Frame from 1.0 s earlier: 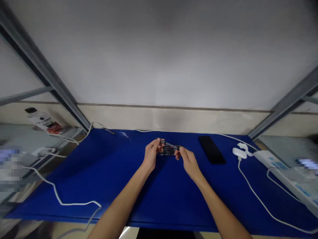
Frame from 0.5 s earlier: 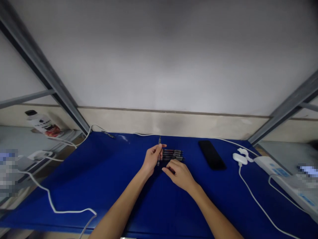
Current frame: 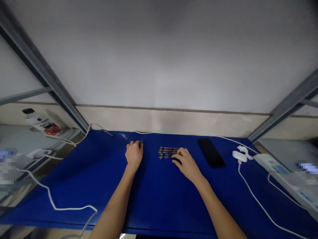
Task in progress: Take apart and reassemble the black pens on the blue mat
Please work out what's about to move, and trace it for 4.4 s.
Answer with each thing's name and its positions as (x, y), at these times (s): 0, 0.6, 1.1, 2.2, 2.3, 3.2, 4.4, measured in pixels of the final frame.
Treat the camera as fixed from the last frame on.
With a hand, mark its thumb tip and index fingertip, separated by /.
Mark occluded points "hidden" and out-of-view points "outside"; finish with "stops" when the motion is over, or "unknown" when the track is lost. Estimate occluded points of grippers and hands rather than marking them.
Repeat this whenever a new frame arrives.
black pen: (139, 146) (134, 150) stops
left hand: (142, 144)/(141, 144) (173, 164)/(171, 157) (171, 156)/(170, 156) (169, 152)/(170, 154) (169, 152)/(169, 154) (170, 154)/(170, 156) (168, 150)/(162, 154)
right hand: (174, 160)/(172, 159) (175, 162)/(174, 159) (175, 158)/(172, 156) (176, 155)/(175, 149) (175, 157)/(176, 145) (176, 155)/(176, 141) (186, 147)/(184, 152)

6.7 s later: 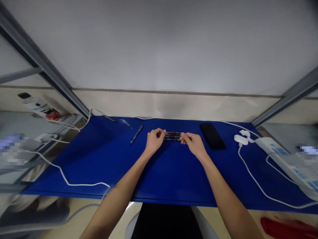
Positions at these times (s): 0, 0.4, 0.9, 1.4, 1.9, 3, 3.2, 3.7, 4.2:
left hand: (165, 130)/(164, 137) (165, 130)/(163, 137) (165, 130)/(163, 137) (173, 138)/(172, 138) (170, 135)/(168, 136) (170, 135)/(169, 137) (175, 140)/(174, 139) (175, 139)/(176, 136) (173, 138)/(175, 138)
right hand: (182, 134)/(180, 140) (181, 135)/(181, 138) (182, 135)/(181, 137) (179, 136)/(179, 139) (191, 135)/(193, 132) (184, 134)/(184, 133) (177, 139)/(177, 138) stops

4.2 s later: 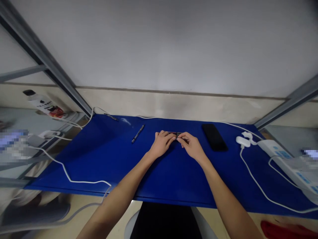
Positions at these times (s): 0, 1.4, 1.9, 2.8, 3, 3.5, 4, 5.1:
black pen: (176, 138) (176, 138) (177, 137) (187, 135) (192, 141) (191, 145) (193, 145) (194, 145)
left hand: (175, 138)/(177, 138) (175, 140)/(177, 137) (176, 139)/(176, 137) (182, 140)/(182, 142) (189, 151)/(188, 152) (186, 143)/(189, 156) (182, 139)/(189, 152) (181, 138)/(188, 152)
right hand: (179, 138)/(179, 140) (178, 139)/(178, 142) (180, 137)/(181, 144) (196, 128)/(192, 131) (201, 126)/(194, 135) (203, 129)/(202, 141) (204, 130)/(204, 142) (205, 132)/(205, 141)

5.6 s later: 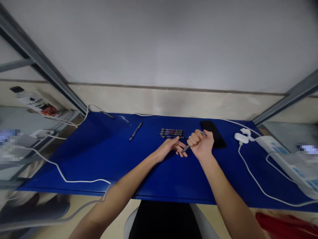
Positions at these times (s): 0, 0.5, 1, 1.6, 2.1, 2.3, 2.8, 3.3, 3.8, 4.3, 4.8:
black pen: (193, 143) (194, 142) (194, 142) (196, 142) (195, 141) (196, 141) (195, 142) (194, 142) (190, 136) (167, 131) (144, 129)
left hand: (179, 136)/(187, 149) (179, 136)/(187, 149) (179, 136)/(187, 149) (179, 136)/(187, 148) (179, 136)/(187, 148) (179, 136)/(187, 148) (179, 136)/(186, 148) (179, 136)/(187, 148) (185, 144)/(184, 145) (167, 127)/(169, 126) (148, 123)/(146, 123)
right hand: (203, 129)/(204, 139) (207, 129)/(205, 139) (205, 130)/(205, 139) (208, 130)/(208, 139) (208, 130)/(206, 139) (206, 130)/(205, 139) (206, 130)/(205, 139) (207, 129)/(205, 139) (200, 124)/(197, 134) (168, 141)/(173, 150) (170, 141)/(171, 148)

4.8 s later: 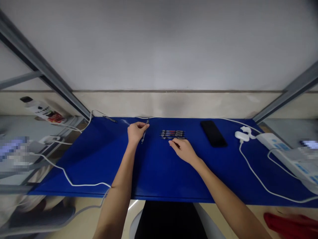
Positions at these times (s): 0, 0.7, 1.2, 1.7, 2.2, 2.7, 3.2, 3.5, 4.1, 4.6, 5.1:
black pen: hidden hidden hidden (140, 131) (140, 132) (139, 134) (139, 136) stops
black pen: (145, 131) (143, 132) (142, 132) (142, 133) (143, 132) (142, 135) (143, 136) stops
left hand: (149, 125)/(147, 126) (145, 129)/(142, 130) (144, 130)/(142, 127) (144, 129)/(143, 123) (144, 130)/(145, 123) (144, 130)/(144, 123) (145, 130)/(144, 125) (144, 130)/(144, 125) (144, 130)/(142, 126) stops

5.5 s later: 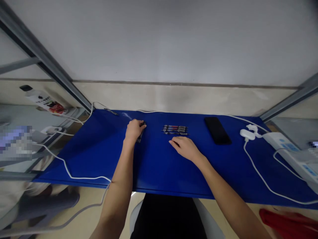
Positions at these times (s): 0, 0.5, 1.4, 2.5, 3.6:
right hand: (171, 141)/(173, 146) (171, 141)/(173, 146) (171, 142)/(173, 146) (158, 146)/(156, 143) (147, 142)/(149, 139)

